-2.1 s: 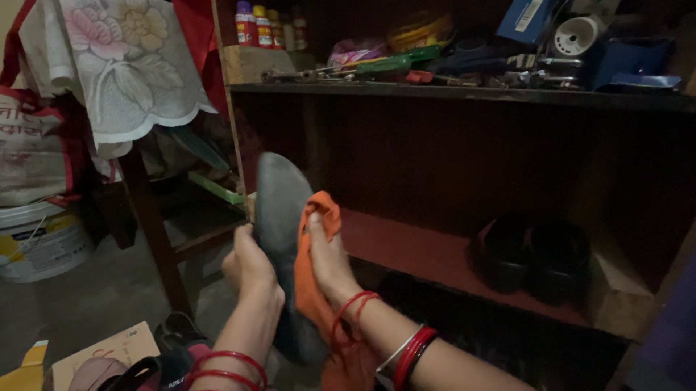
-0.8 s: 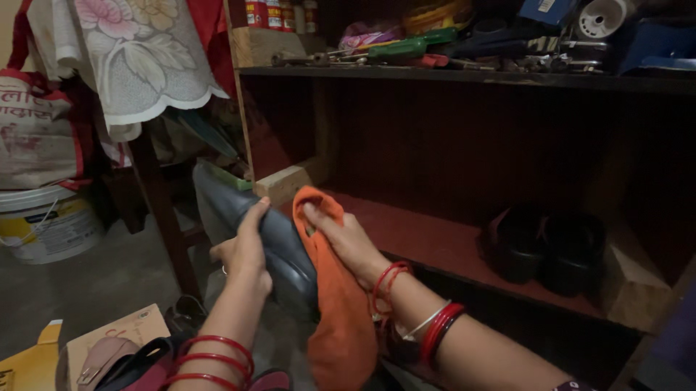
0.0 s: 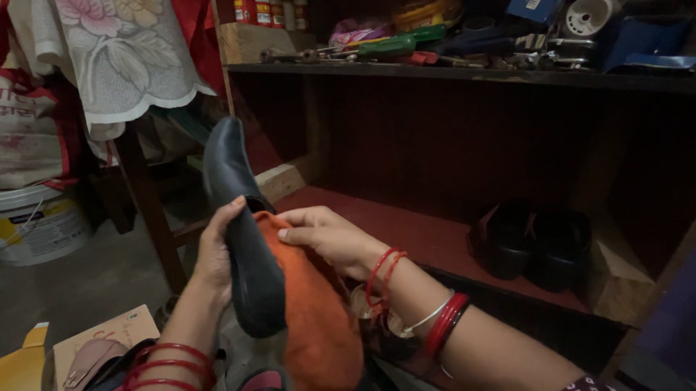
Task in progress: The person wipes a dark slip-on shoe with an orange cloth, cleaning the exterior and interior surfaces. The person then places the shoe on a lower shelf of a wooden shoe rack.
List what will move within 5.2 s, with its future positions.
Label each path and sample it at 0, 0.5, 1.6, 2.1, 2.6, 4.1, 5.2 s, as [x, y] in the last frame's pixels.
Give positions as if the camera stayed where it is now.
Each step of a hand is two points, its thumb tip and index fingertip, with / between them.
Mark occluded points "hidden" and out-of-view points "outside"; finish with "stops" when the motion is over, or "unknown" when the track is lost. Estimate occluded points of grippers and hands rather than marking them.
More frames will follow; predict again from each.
dark slip-on shoe: [246, 230] [265, 231] [285, 233] [316, 235] [299, 250] [272, 240] [259, 209]
orange cloth: [315, 299] [319, 300] [335, 301] [360, 306] [348, 319] [338, 304] [292, 277]
left hand: [236, 203]/[257, 212] [253, 197]/[284, 218] [276, 188]/[302, 209] [322, 194]/[314, 213] [299, 206]/[281, 225] [274, 205]/[291, 220] [223, 176]/[253, 183]
right hand: [283, 235]/[265, 234] [260, 240]/[251, 207] [285, 243]/[269, 198] [306, 209]/[296, 214] [287, 255]/[278, 223] [293, 259]/[289, 238] [302, 252]/[273, 213]

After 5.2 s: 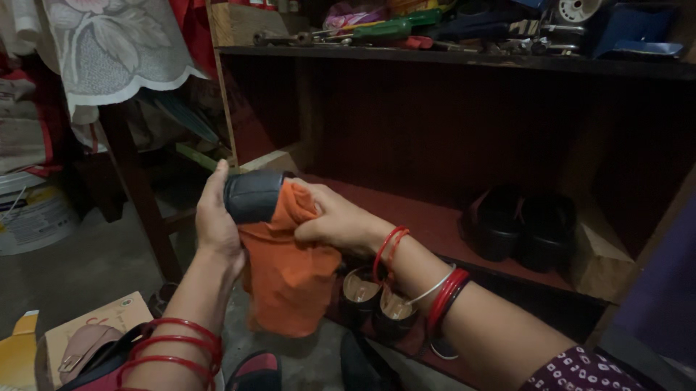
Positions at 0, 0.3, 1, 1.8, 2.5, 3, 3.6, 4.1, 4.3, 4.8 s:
dark slip-on shoe: [254, 197] [261, 218] [262, 257] [274, 281] [267, 281] [280, 277] [256, 237] [284, 219] [287, 221] [278, 282]
orange cloth: [288, 263] [286, 278] [312, 212] [278, 188] [270, 189] [310, 254] [326, 247] [323, 283] [333, 278] [295, 221]
left hand: [218, 163]/[248, 171] [233, 179]/[249, 187] [231, 191]/[239, 209] [245, 183]/[259, 201] [237, 179]/[258, 198] [250, 190]/[256, 213] [190, 166]/[228, 172] [225, 154]/[262, 166] [257, 166]/[277, 179] [278, 252]/[270, 242]
right hand: [298, 238]/[269, 200] [308, 250]/[274, 227] [317, 185]/[327, 149] [274, 223]/[273, 182] [269, 227]/[269, 183] [282, 192]/[284, 195] [330, 184]/[334, 192] [306, 223]/[327, 230] [316, 225]/[335, 224] [291, 239]/[282, 222]

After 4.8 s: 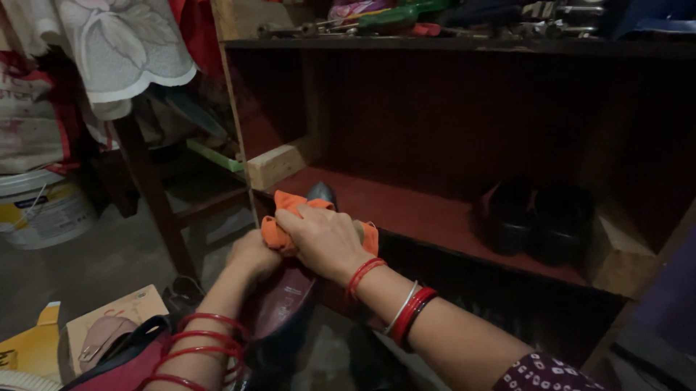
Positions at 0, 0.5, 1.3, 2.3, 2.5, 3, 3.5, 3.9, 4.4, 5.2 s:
dark slip-on shoe: [285, 280] [296, 265] [265, 228] [260, 216] [266, 210] [233, 201] [256, 211] [279, 209] [285, 204] [264, 210]
orange cloth: [299, 219] [324, 184] [293, 220] [293, 234] [310, 254] [338, 303] [310, 219] [323, 216] [325, 210] [312, 209]
left hand: [284, 250]/[276, 240] [281, 233]/[282, 239] [246, 219]/[259, 224] [250, 212]/[254, 215] [256, 213]/[253, 211] [218, 202]/[210, 208] [240, 202]/[249, 208] [263, 219]/[241, 224] [257, 201]/[269, 211] [251, 208]/[255, 210]
right hand: [295, 237]/[286, 221] [340, 213]/[323, 179] [307, 232]/[290, 207] [292, 236]/[306, 184] [299, 223]/[315, 209] [296, 277]/[317, 266] [288, 243]/[318, 191] [325, 216]/[330, 183] [332, 210]/[335, 177] [299, 209]/[324, 176]

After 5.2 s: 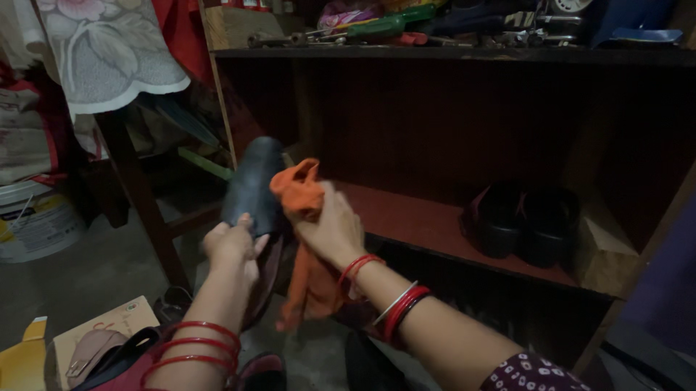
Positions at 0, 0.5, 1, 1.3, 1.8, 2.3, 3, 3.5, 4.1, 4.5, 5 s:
dark slip-on shoe: [257, 217] [285, 211] [287, 221] [284, 224] [287, 235] [288, 238] [273, 224] [256, 208] [261, 207] [258, 197] [285, 208]
orange cloth: [304, 217] [288, 206] [318, 202] [311, 211] [330, 252] [335, 256] [304, 210] [282, 256] [297, 218] [298, 236] [341, 227]
left hand: [243, 215]/[247, 217] [223, 181]/[278, 184] [209, 171]/[293, 194] [212, 180]/[284, 202] [238, 177]/[298, 203] [238, 181]/[300, 212] [198, 177]/[274, 191] [180, 183]/[234, 198] [235, 197]/[237, 189] [231, 195]/[238, 187] [261, 191]/[230, 211]
right hand: [291, 217]/[316, 184] [281, 237]/[275, 182] [307, 213]/[303, 177] [304, 218]/[295, 188] [307, 215]/[308, 185] [308, 217]/[308, 185] [316, 223]/[295, 184] [282, 249]/[272, 212] [279, 210]/[313, 164] [271, 228]/[310, 179] [320, 201]/[333, 162]

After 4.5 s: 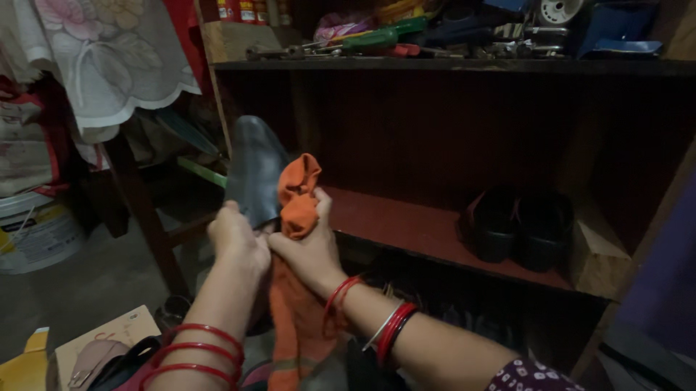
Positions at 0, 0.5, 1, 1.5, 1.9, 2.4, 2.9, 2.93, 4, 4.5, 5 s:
dark slip-on shoe: [259, 206] [285, 216] [255, 229] [236, 244] [230, 231] [242, 232] [261, 257] [264, 258] [276, 274] [306, 291] [236, 274]
orange cloth: [298, 244] [340, 235] [325, 252] [350, 308] [334, 307] [284, 201] [273, 214] [276, 214] [286, 225] [335, 244] [256, 251]
left hand: [232, 204]/[238, 196] [262, 200]/[231, 220] [203, 170]/[228, 169] [180, 194]/[192, 191] [164, 194]/[211, 186] [195, 188]/[175, 190] [232, 190]/[217, 194] [238, 191]/[223, 193] [251, 207]/[237, 210] [296, 218]/[299, 221] [200, 220]/[179, 247]
right hand: [271, 236]/[310, 188] [319, 209]/[331, 171] [291, 219]/[285, 232] [283, 272]/[282, 276] [285, 245]/[285, 252] [259, 198]/[283, 192] [264, 246]/[249, 215] [270, 242]/[254, 209] [287, 256]/[270, 234] [311, 219]/[308, 199] [259, 289]/[253, 268]

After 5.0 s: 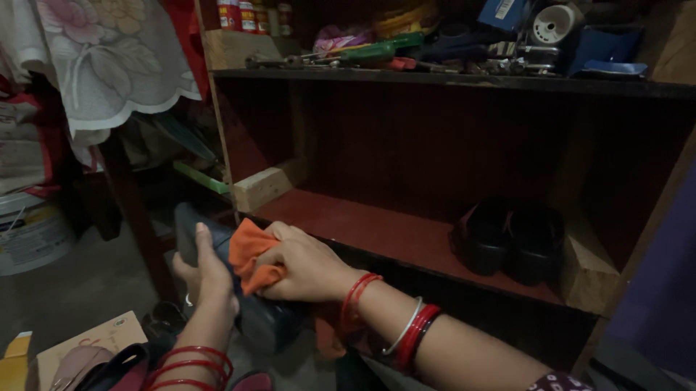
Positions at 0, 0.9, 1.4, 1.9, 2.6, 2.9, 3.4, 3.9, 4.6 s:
dark slip-on shoe: [237, 280] [307, 264] [299, 276] [263, 281] [290, 275] [265, 262] [270, 269] [226, 277] [266, 271]
orange cloth: [259, 258] [345, 300] [345, 303] [288, 272] [333, 304] [288, 292] [331, 329] [263, 327] [305, 307]
left hand: [202, 225]/[179, 252] [291, 216]/[277, 228] [293, 220]/[289, 244] [232, 221]/[246, 241] [280, 219]/[273, 243] [245, 223]/[246, 244] [238, 211]/[238, 232] [202, 222]/[207, 241] [261, 249]/[246, 269]
right hand: [261, 297]/[255, 275] [297, 214]/[302, 202] [293, 205]/[295, 197] [259, 242]/[252, 211] [304, 221]/[300, 231] [267, 232]/[264, 230] [323, 251]/[316, 265] [237, 243]/[231, 250] [303, 228]/[315, 225]

